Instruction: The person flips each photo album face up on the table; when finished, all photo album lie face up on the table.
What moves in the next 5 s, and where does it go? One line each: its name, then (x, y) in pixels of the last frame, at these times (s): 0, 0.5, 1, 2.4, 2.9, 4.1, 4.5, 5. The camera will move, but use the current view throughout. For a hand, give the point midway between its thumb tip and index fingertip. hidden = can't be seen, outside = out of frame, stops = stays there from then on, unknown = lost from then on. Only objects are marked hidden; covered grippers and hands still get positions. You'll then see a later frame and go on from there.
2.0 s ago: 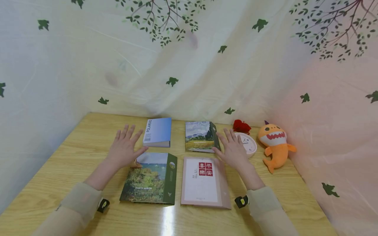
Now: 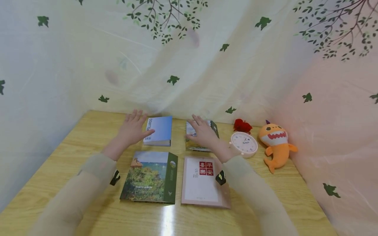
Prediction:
left hand: (151, 122) (155, 129) (157, 135) (157, 132) (160, 128) (161, 122) (157, 125) (152, 129)
right hand: (186, 127) (175, 135) (172, 136) (168, 130) (168, 126) (167, 133) (168, 139) (168, 144)

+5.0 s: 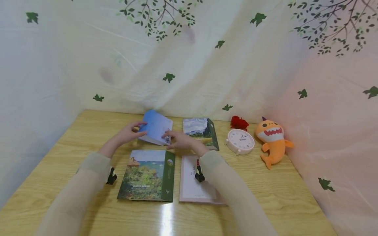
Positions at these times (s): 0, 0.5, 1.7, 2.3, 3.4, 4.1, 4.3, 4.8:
wheat field painting photo album: (200, 134) (200, 134) (200, 134) (200, 134) (199, 133) (199, 130) (199, 129) (197, 126)
left hand: (148, 128) (148, 132) (174, 127) (188, 130) (190, 143) (191, 141) (191, 140) (193, 133)
right hand: (164, 143) (165, 143) (198, 133) (210, 139) (211, 139) (210, 136) (210, 134) (208, 127)

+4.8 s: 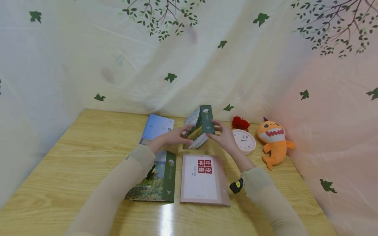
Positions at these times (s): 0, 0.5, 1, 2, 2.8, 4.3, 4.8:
wheat field painting photo album: (198, 127) (195, 124) (190, 123) (181, 123) (185, 125) (198, 130) (198, 132)
left hand: (194, 133) (193, 122) (189, 117) (183, 114) (183, 116) (189, 129) (189, 134)
right hand: (209, 127) (204, 123) (197, 123) (189, 136) (192, 136) (207, 140) (207, 142)

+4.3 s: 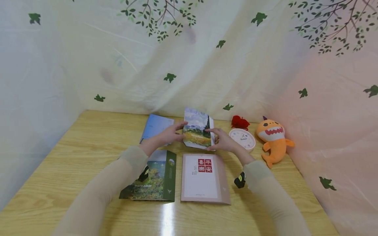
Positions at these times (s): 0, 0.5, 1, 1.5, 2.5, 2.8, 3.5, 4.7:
left hand: (188, 129) (188, 134) (187, 135) (185, 136) (170, 152) (168, 154) (168, 155) (166, 148)
right hand: (206, 139) (206, 141) (206, 142) (206, 140) (180, 170) (175, 184) (169, 188) (171, 185)

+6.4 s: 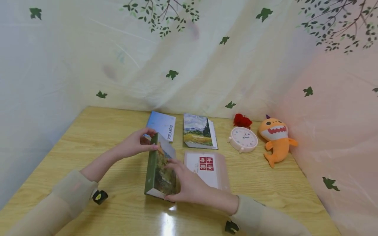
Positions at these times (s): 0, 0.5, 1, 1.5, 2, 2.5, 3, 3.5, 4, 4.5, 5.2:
green seaside painting photo album: (161, 167) (159, 170) (157, 174) (153, 174) stops
left hand: (159, 140) (150, 144) (149, 152) (142, 155) (143, 154) (161, 148) (188, 152) (201, 158) (202, 160) stops
right hand: (165, 181) (167, 186) (166, 187) (164, 187) (171, 185) (191, 176) (209, 172) (220, 167) (221, 165) (220, 160) (222, 153)

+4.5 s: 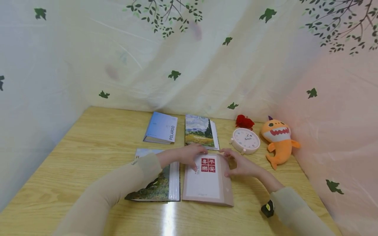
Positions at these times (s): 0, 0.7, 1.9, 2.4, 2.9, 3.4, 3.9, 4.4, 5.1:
pink photo album with red Chinese characters: (208, 178) (209, 175) (197, 166) (190, 163) (180, 164) (177, 165) (180, 165) (187, 157) (199, 154)
left hand: (204, 161) (205, 162) (196, 148) (189, 144) (186, 143) (183, 144) (186, 142) (188, 141) (192, 141)
right hand: (222, 161) (224, 154) (212, 145) (202, 152) (191, 155) (186, 158) (188, 156) (197, 149) (212, 143)

